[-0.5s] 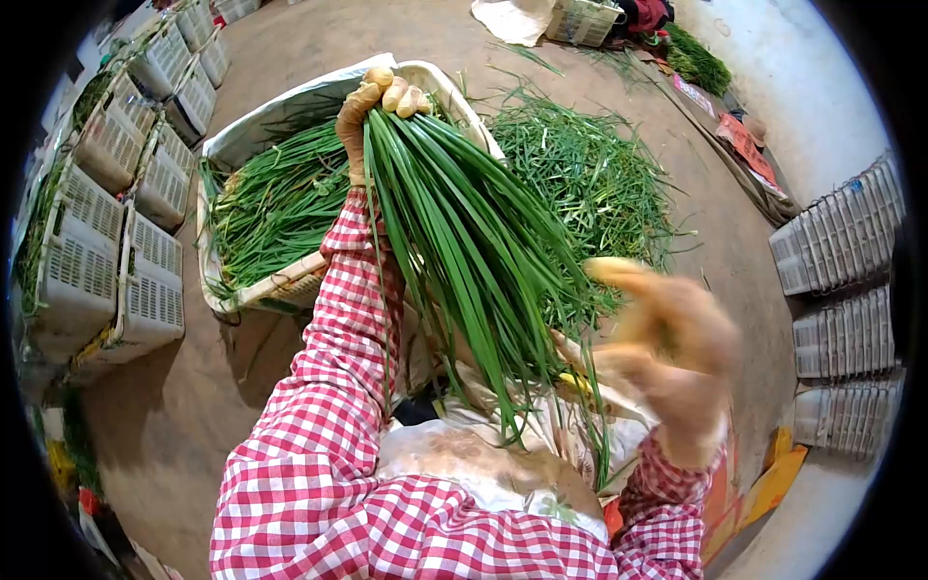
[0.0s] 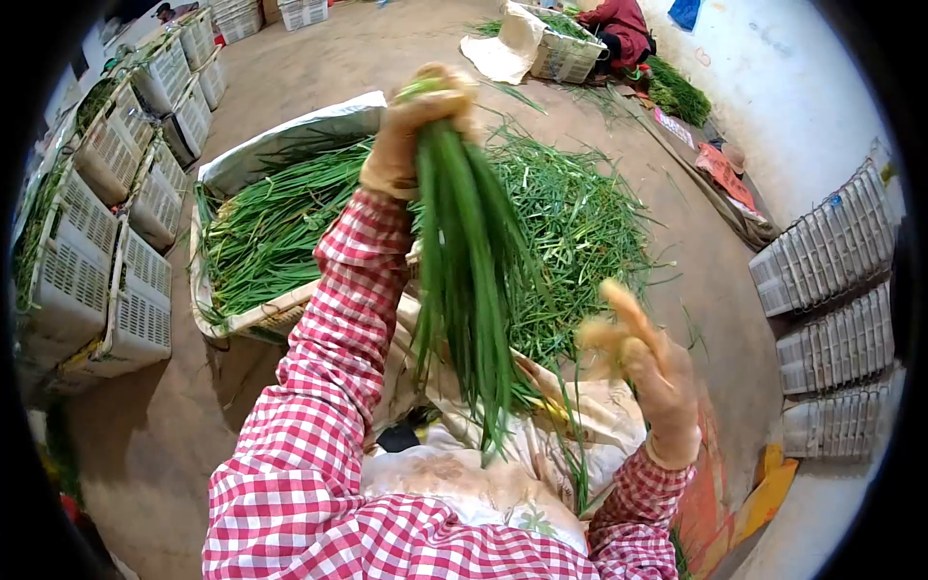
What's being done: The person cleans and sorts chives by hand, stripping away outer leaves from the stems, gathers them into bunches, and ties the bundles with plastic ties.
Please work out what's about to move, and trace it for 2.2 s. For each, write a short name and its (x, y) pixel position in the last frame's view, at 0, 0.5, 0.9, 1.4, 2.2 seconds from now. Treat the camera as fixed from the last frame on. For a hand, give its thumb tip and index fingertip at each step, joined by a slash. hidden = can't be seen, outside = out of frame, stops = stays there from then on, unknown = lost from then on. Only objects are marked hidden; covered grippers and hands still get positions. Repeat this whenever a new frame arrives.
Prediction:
bunch of long green chives: (467, 246) (589, 243) (604, 245) (499, 233) (530, 260)
left hand: (453, 92)/(473, 86) (640, 394)/(643, 390) (653, 352)/(653, 349) (534, 394)/(540, 397) (554, 425)/(560, 419)
right hand: (619, 353)/(615, 295) (555, 382)/(569, 355) (566, 344)/(579, 320) (570, 385)/(561, 375) (559, 270)/(553, 274)

